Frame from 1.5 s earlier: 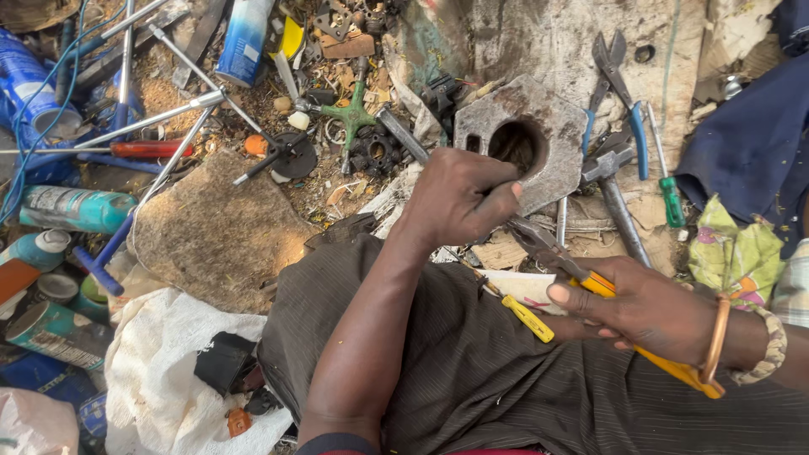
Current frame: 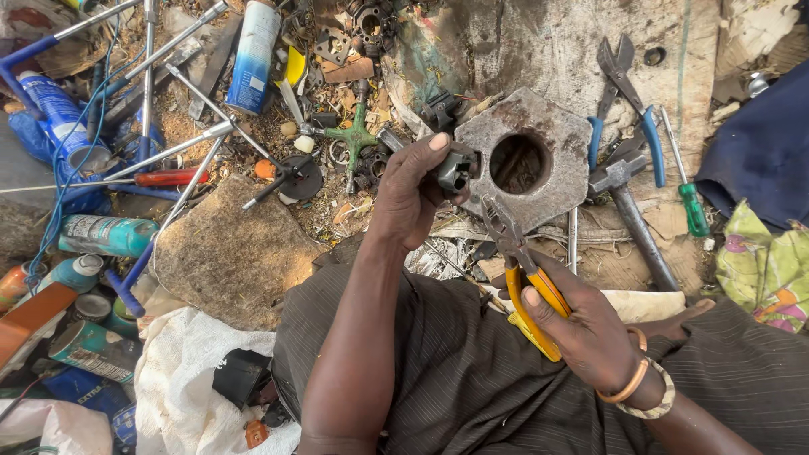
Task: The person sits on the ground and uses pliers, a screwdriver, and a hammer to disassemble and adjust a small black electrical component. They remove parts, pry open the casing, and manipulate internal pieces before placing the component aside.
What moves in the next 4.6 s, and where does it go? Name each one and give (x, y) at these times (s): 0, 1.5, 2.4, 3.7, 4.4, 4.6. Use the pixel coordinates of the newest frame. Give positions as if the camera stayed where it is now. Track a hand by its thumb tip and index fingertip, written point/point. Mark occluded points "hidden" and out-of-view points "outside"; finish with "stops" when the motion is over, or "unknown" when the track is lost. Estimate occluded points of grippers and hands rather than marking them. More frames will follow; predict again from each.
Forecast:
small black electrical component: (455, 169) (469, 192) (396, 153) (405, 157) (386, 143) (376, 139)
yellow-handled pliers: (520, 263) (523, 280) (525, 247) stops
yellow-handled screwdriver: (516, 321) (516, 321) (511, 313) (484, 249) (454, 257) (446, 262)
left hand: (439, 144)/(461, 157) (478, 168)/(484, 175) (365, 116)/(391, 131) (394, 119)/(406, 133) (356, 123)/(368, 126) (346, 118)/(365, 130)
right hand: (526, 294)/(519, 254) (533, 300)/(506, 269) (500, 320)/(522, 302) (532, 294)/(535, 259) (485, 302)/(491, 268) (476, 312)/(483, 274)

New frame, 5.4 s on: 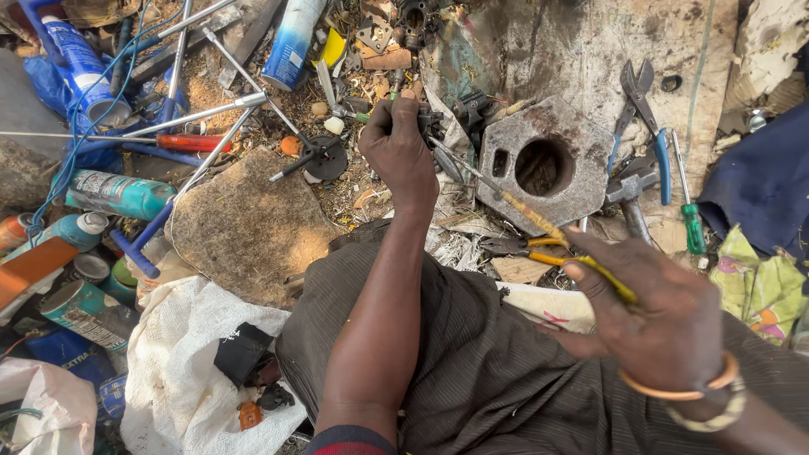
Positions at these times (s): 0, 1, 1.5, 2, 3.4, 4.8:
small black electrical component: (425, 123) (428, 127) (404, 127) (434, 136) (463, 140) (475, 140)
yellow-handled pliers: (533, 249) (533, 249) (533, 249) (533, 249) (529, 252) (510, 244)
yellow-handled screwdriver: (550, 229) (520, 301) (556, 247) stops
left hand: (406, 96)/(418, 120) (412, 95)/(418, 104) (391, 93)/(396, 104) (426, 99)/(431, 112) (453, 95)/(464, 107) (465, 108)/(468, 129)
right hand: (566, 278)/(567, 240) (527, 323)/(527, 291) (669, 369)/(695, 289) (538, 275)/(561, 240) (510, 273)/(499, 256) (506, 251)/(489, 252)

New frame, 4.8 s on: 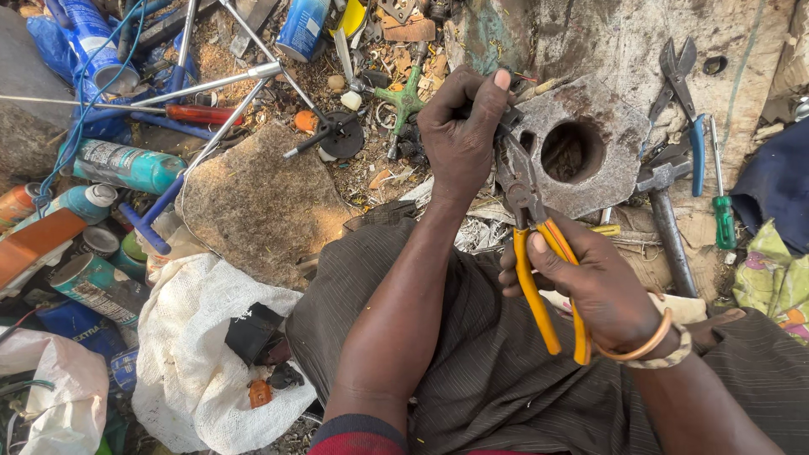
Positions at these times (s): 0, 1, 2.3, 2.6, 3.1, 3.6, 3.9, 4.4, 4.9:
small black electrical component: (506, 119) (495, 117) (487, 133) (491, 142) (491, 152) (477, 138) (474, 136) (478, 141) (487, 148)
yellow-handled pliers: (535, 231) (522, 226) (529, 242) (526, 250) (523, 254) (511, 239) (502, 251) (507, 254) (510, 255)
left hand: (499, 84)/(498, 107) (483, 82)/(489, 101) (477, 87)/(500, 110) (484, 95)/(507, 128) (497, 105)/(512, 138) (467, 90)/(493, 122) (466, 84)/(492, 125) (476, 88)/(500, 129) (489, 102)/(509, 137)
right hand: (532, 239)/(513, 240) (507, 240)/(501, 224) (535, 254)/(504, 243) (544, 263)/(485, 243) (531, 260)/(477, 279) (494, 250)/(482, 262) (510, 264)/(474, 263) (533, 259)/(471, 256) (522, 260)/(475, 277)

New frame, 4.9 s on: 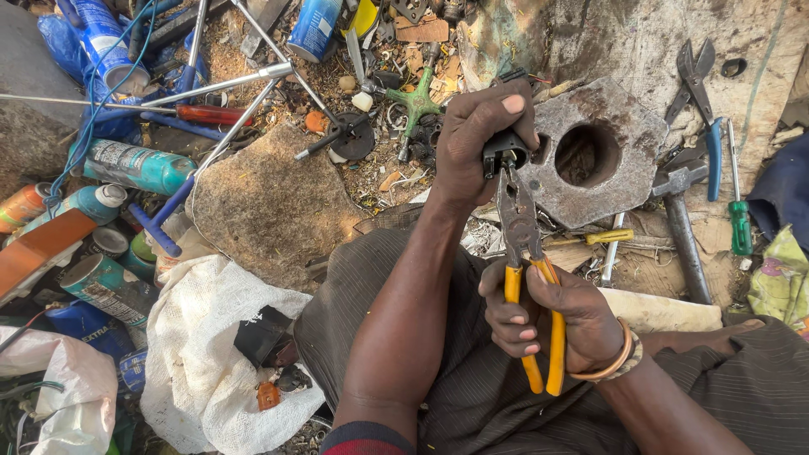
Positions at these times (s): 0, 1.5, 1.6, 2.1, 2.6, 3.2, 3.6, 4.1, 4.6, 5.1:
small black electrical component: (504, 153) (491, 140) (493, 140) (496, 150) (493, 164) (583, 148) (600, 181) (619, 207) (613, 212) (606, 206)
yellow-handled pliers: (526, 262) (522, 255) (525, 257) (512, 259) (504, 278) (586, 257) (701, 254) (712, 251) (688, 248) (689, 252)
left hand: (507, 105)/(526, 141) (488, 88)/(512, 127) (491, 88)/(515, 128) (498, 100)/(520, 140) (493, 110)/(516, 160) (555, 149)/(595, 134) (609, 213)/(630, 171) (617, 230)/(656, 180) (608, 229)/(644, 188) (611, 221)/(625, 180)
right hand: (538, 267)/(489, 283) (525, 268)/(491, 290) (530, 268)/(496, 289) (523, 267)/(470, 265) (519, 283)/(478, 304) (595, 279)/(542, 271) (673, 275)/(667, 241) (708, 265)/(727, 202) (694, 267)/(694, 209) (690, 252)/(705, 221)

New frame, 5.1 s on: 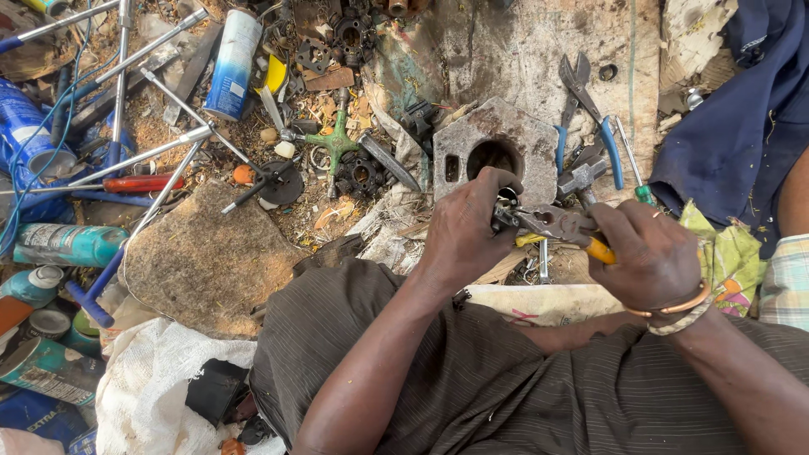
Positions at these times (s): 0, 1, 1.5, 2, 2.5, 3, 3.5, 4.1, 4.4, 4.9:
small black electrical component: (504, 211) (514, 262) (515, 290) (511, 284) (416, 178) (482, 240) (504, 317) (582, 304) (598, 247) (576, 250)
yellow-handled pliers: (590, 240) (615, 265) (624, 284) (608, 285) (664, 210) (606, 261) (613, 282) (686, 321) (662, 308) (603, 271)
left hand: (514, 224)/(512, 186) (537, 272)/(553, 236) (549, 289)/(559, 245) (539, 278)/(546, 240) (446, 160)/(433, 158) (534, 233)/(514, 224) (567, 307)/(542, 300) (636, 306)/(623, 297) (632, 254)/(638, 245) (574, 268)/(609, 250)
right hand: (593, 240)/(594, 210) (604, 253)/(635, 232) (611, 275)/(631, 243) (602, 279)/(614, 245) (635, 207)/(652, 193) (602, 293)/(579, 255) (621, 316)/(588, 274) (709, 354)/(648, 312) (692, 332)/(624, 301) (614, 277)/(587, 278)

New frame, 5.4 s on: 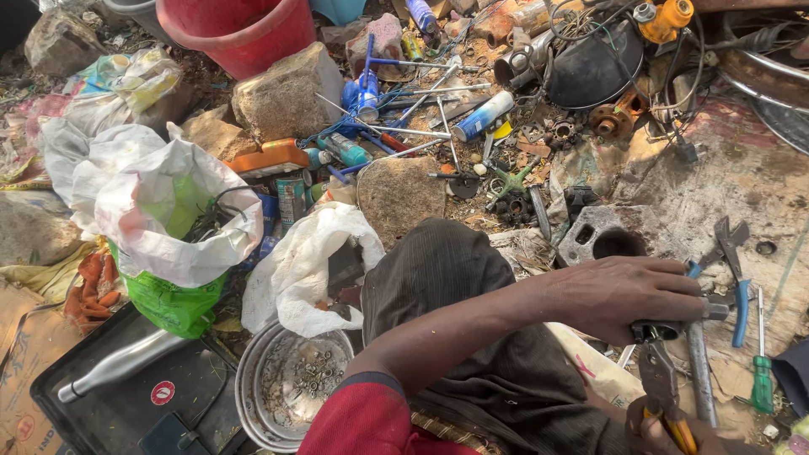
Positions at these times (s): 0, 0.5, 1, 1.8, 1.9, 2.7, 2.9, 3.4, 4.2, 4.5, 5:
small black electrical component: (655, 330) (642, 337) (608, 305) (683, 372) (699, 373) (719, 376) (711, 363) (702, 357) (699, 365) (699, 369) (693, 371)
yellow-handled pliers: (664, 404) (664, 416) (682, 418) (767, 406) (769, 417) (791, 418) (774, 394) (762, 386) (771, 398) (766, 398) (763, 405)
left hand: (638, 333)/(697, 314) (641, 342)/(670, 323) (640, 336)/(634, 310) (691, 406)/(689, 339) (675, 398)/(721, 335) (706, 401)/(722, 352) (699, 391)/(710, 341) (699, 372)/(692, 324) (680, 367)/(688, 335) (679, 365)/(694, 337) (679, 365)/(699, 331)
right hand: (646, 403)/(634, 416) (637, 419)/(653, 430) (652, 421)/(660, 429) (676, 396)/(721, 380) (686, 401)/(731, 385) (689, 406)/(745, 380) (697, 394)/(731, 365) (706, 392)/(722, 364) (699, 405)/(725, 375) (697, 407)/(722, 375) (703, 413)/(723, 386)

